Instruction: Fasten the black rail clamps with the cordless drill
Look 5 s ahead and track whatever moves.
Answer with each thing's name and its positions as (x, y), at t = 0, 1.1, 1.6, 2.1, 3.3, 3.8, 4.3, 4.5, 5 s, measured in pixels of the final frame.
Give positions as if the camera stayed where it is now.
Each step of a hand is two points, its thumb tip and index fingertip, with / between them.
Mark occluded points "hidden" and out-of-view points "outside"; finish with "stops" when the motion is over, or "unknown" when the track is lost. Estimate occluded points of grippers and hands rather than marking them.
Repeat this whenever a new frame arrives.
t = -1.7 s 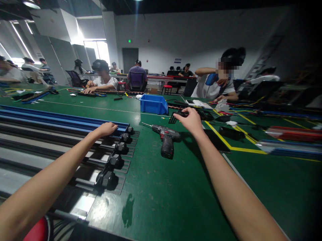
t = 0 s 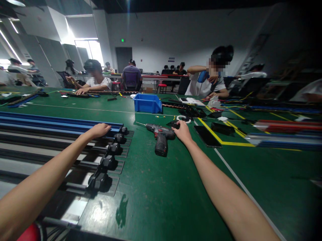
black rail clamp with slotted bracket: (175, 125) (175, 124) (175, 124) (175, 124) (174, 124) (175, 124) (190, 111) (185, 106) (149, 141)
right hand: (173, 127)/(177, 125) (172, 127)/(179, 123) (171, 127)/(178, 124) (172, 127)/(178, 123) (172, 127)/(176, 124) (173, 126)/(176, 120) (189, 106)/(191, 107) (191, 99)/(190, 102) (145, 131)/(148, 134)

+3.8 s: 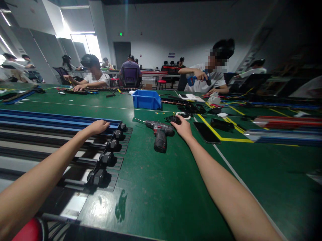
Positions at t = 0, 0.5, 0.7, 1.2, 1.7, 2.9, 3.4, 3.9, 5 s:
black rail clamp with slotted bracket: (175, 120) (189, 107) (184, 102) (148, 137) (146, 139) stops
silver rail with black edges: (50, 199) (50, 199) (50, 199) (50, 199) (50, 199) (3, 193) outside (30, 95) (59, 110)
right hand: (172, 122)/(175, 116) (189, 101)/(190, 103) (191, 94)/(190, 98) (144, 128)/(147, 131) (142, 132)/(146, 133) (30, 231)/(31, 199) outside/(21, 227) (100, 117)/(102, 114) (114, 116)/(117, 118)

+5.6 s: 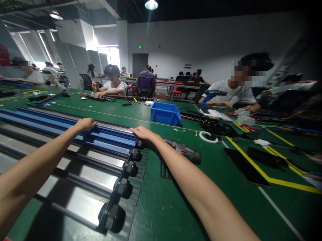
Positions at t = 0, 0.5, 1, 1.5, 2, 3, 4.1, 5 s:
silver rail with black edges: (78, 119) (87, 121) (87, 121) (87, 121) (87, 121) (87, 122) (82, 122) (75, 122)
silver rail with black end fitting: (53, 192) (53, 192) (53, 192) (53, 192) (53, 192) (53, 192) (43, 193) (27, 215)
silver rail with black end fitting: (68, 166) (68, 166) (68, 166) (68, 166) (68, 166) (68, 166) (64, 173) (53, 184)
silver rail with black end fitting: (75, 151) (75, 151) (75, 151) (75, 151) (75, 151) (75, 151) (73, 158) (62, 165)
blue rail with black end fitting: (63, 132) (63, 132) (63, 132) (63, 132) (63, 132) (63, 132) (65, 135) (56, 137)
blue rail with black end fitting: (70, 125) (70, 125) (70, 125) (70, 125) (70, 125) (70, 125) (73, 128) (64, 130)
left hand: (98, 122)/(94, 124) (121, 128)/(118, 132) (124, 130)/(119, 135) (124, 130)/(119, 135) (124, 130)/(119, 135) (122, 129)/(117, 134) (112, 128)/(110, 130) (108, 132)/(105, 134)
right hand: (131, 130)/(134, 136) (139, 147)/(142, 143) (138, 146)/(140, 142) (138, 147)/(139, 141) (138, 145)/(142, 141) (149, 140)/(146, 137) (79, 239)/(90, 216) outside/(80, 238)

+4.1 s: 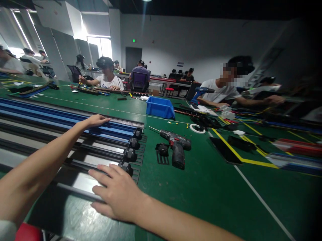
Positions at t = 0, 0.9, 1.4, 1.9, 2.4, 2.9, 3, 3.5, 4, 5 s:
silver rail with black edges: (78, 114) (72, 113) (71, 115) (66, 116) (65, 117) (67, 117) (68, 116) (73, 117) stops
silver rail with black end fitting: (53, 174) (45, 188) (37, 198) (24, 206) (20, 213) (22, 212) (27, 210) (29, 206) stops
silver rail with black end fitting: (70, 157) (64, 163) (57, 170) (50, 173) (47, 177) (51, 178) (53, 176) (38, 172) stops
silver rail with black end fitting: (80, 142) (74, 146) (69, 150) (66, 152) (65, 154) (65, 154) (67, 153) (48, 150) stops
blue rail with black end fitting: (63, 125) (56, 127) (52, 131) (47, 132) (45, 134) (47, 134) (49, 134) (56, 135) stops
blue rail with black end fitting: (70, 118) (64, 119) (59, 123) (52, 124) (48, 126) (50, 127) (53, 125) (63, 126) (73, 126) (77, 126)
left hand: (111, 120)/(108, 122) (107, 123)/(103, 126) (106, 124)/(100, 129) (103, 125)/(98, 130) (102, 126)/(97, 131) (103, 126)/(99, 130) (103, 126)/(99, 129) (107, 125)/(103, 126) (126, 139)/(118, 145) (126, 138)/(121, 144)
right hand: (93, 208)/(98, 192) (80, 231)/(92, 209) outside/(86, 216) outside/(81, 224) outside/(79, 229) outside/(78, 226) outside/(78, 223) (117, 176)/(116, 163) (134, 149)/(134, 141) (133, 148)/(134, 140)

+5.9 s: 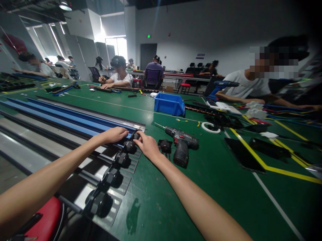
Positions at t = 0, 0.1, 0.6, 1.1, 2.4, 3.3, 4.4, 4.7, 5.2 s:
black rail clamp with slotted bracket: (165, 147) (165, 147) (165, 147) (165, 147) (165, 147) (165, 147) (153, 133) (150, 132) (147, 132)
left hand: (129, 132)/(125, 137) (129, 132)/(126, 137) (129, 133)/(126, 137) (129, 133)/(126, 137) (129, 133)/(126, 137) (126, 125)/(126, 123) (125, 129)/(126, 125) stops
right hand: (135, 141)/(136, 134) (134, 141)/(136, 134) (134, 141)/(135, 134) (134, 141)/(135, 134) (134, 141)/(135, 134) (141, 137)/(141, 130) (155, 136)/(156, 132) (152, 138)/(152, 135) (148, 142)/(149, 130)

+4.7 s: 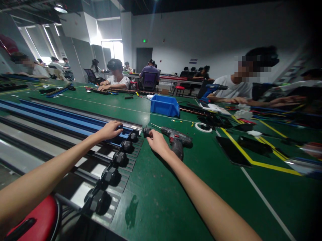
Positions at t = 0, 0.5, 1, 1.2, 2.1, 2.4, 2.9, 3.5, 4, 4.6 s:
right hand: (149, 138)/(149, 135) (146, 142)/(146, 130) (146, 141)/(143, 134) (145, 142)/(142, 134) (146, 142)/(143, 134) (146, 142)/(142, 135) (177, 116)/(175, 113) (188, 134)/(187, 132) (175, 121)/(172, 118) (162, 130)/(159, 129)

